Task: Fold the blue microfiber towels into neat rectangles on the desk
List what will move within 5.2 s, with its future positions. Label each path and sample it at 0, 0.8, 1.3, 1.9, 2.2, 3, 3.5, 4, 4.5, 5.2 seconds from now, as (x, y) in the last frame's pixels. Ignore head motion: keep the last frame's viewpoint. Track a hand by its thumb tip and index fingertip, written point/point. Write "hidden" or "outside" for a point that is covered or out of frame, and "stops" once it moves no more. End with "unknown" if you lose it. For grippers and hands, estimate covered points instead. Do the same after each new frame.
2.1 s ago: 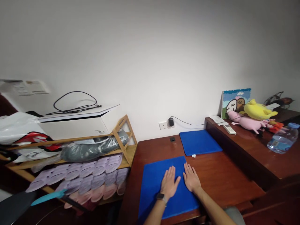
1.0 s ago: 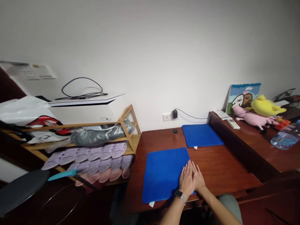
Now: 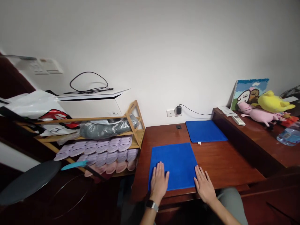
left hand: (167, 172)/(163, 161) (159, 185)/(154, 173) (161, 185)/(154, 173) (193, 164)/(190, 155) (168, 163)/(163, 155) (158, 162)/(153, 155) (188, 153)/(185, 146) (158, 152)/(154, 146) (158, 152)/(154, 146) (178, 149)/(176, 142)
right hand: (194, 178)/(194, 168) (195, 179)/(195, 168) (192, 165)/(193, 157) (191, 166)/(191, 157) (190, 164)/(191, 156) (188, 153)/(188, 147) (188, 155)/(188, 148) (188, 153)/(188, 147) (184, 149)/(186, 143) (185, 149)/(185, 143)

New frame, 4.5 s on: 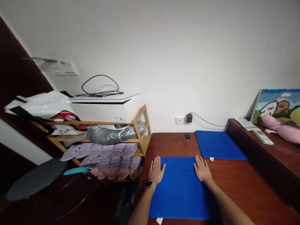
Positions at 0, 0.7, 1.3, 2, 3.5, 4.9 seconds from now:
left hand: (164, 164)/(160, 156) (187, 163)/(185, 154) (162, 161)/(159, 154) (189, 168)/(186, 158) (195, 178)/(192, 165) (210, 197)/(205, 180)
right hand: (194, 163)/(196, 155) (195, 163)/(195, 155) (196, 163)/(196, 156) (198, 172)/(199, 163) (200, 181)/(201, 170) (203, 196)/(201, 181)

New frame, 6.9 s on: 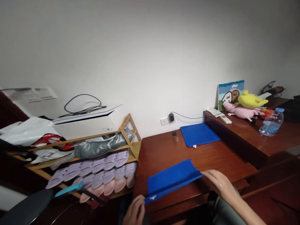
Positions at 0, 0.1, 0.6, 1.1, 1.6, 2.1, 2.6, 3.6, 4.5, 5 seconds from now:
blue microfiber towel: (173, 181) (173, 187) (194, 193) (198, 188) (208, 171) (198, 119) (198, 133) (191, 153) (188, 157) (189, 155)
blue microfiber towel: (199, 134) (199, 134) (199, 134) (199, 134) (199, 134) (199, 134) (198, 138) (193, 149) (193, 163) (193, 163)
left hand: (142, 205)/(146, 202) (140, 200)/(145, 198) (152, 193)/(156, 195) (157, 197)/(157, 194) (175, 155)/(176, 154) (181, 122)/(183, 122) (187, 145)/(189, 143) (172, 168)/(176, 166) (170, 172)/(173, 170) (169, 168)/(171, 169)
right hand: (211, 179)/(200, 172) (215, 173)/(204, 166) (235, 169)/(221, 164) (256, 176)/(243, 167) (231, 139)/(226, 139) (220, 114)/(217, 113) (220, 139)/(216, 139) (214, 163)/(210, 161) (211, 155)/(208, 155) (214, 156)/(213, 157)

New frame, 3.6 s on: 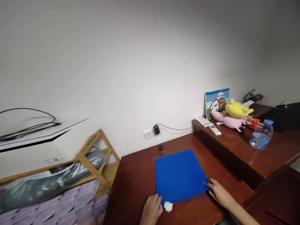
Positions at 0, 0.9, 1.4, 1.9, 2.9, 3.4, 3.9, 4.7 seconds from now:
blue microfiber towel: (180, 175) (177, 186) (177, 186) (175, 169) (177, 179) (172, 157) (165, 146) (166, 147)
blue microfiber towel: (181, 178) outside stops
left hand: (156, 202)/(162, 197) (153, 213)/(157, 209) (150, 210)/(154, 208) (142, 151)/(143, 150) (152, 215)/(158, 210) (146, 156)/(148, 154) (140, 139)/(141, 138) (141, 140)/(142, 139)
right hand: (208, 188)/(203, 184) (204, 183)/(201, 181) (207, 185)/(207, 186) (198, 137)/(196, 136) (209, 191)/(205, 191) (196, 145)/(193, 144) (188, 128)/(186, 128) (189, 129)/(186, 128)

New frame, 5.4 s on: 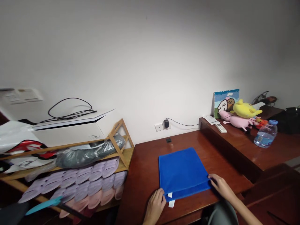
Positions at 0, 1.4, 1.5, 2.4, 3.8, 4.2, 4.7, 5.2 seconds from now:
left hand: (162, 196)/(167, 193) (161, 196)/(165, 194) (161, 199)/(166, 196) (162, 202)/(166, 200) (182, 159)/(182, 152) (174, 159)/(172, 153) (166, 160)/(163, 154) (195, 168)/(194, 160)
right hand: (210, 181)/(207, 179) (209, 177)/(207, 177) (210, 180)/(207, 180) (213, 190)/(210, 188) (189, 157)/(189, 152) (190, 157)/(191, 152) (189, 155)/(190, 150) (194, 166)/(193, 159)

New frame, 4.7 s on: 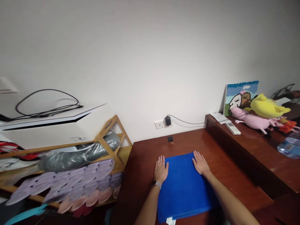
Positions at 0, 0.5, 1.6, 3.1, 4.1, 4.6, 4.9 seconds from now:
left hand: (167, 162)/(164, 156) (200, 175)/(199, 165) (200, 196)/(195, 180) (163, 197)/(159, 184) (200, 176)/(196, 165) (163, 179)/(161, 169) (163, 180)/(161, 171)
right hand: (193, 158)/(194, 151) (199, 172)/(198, 163) (207, 189)/(205, 177) (211, 195)/(209, 182) (201, 175)/(200, 166) (200, 170)/(199, 163) (194, 159)/(195, 152)

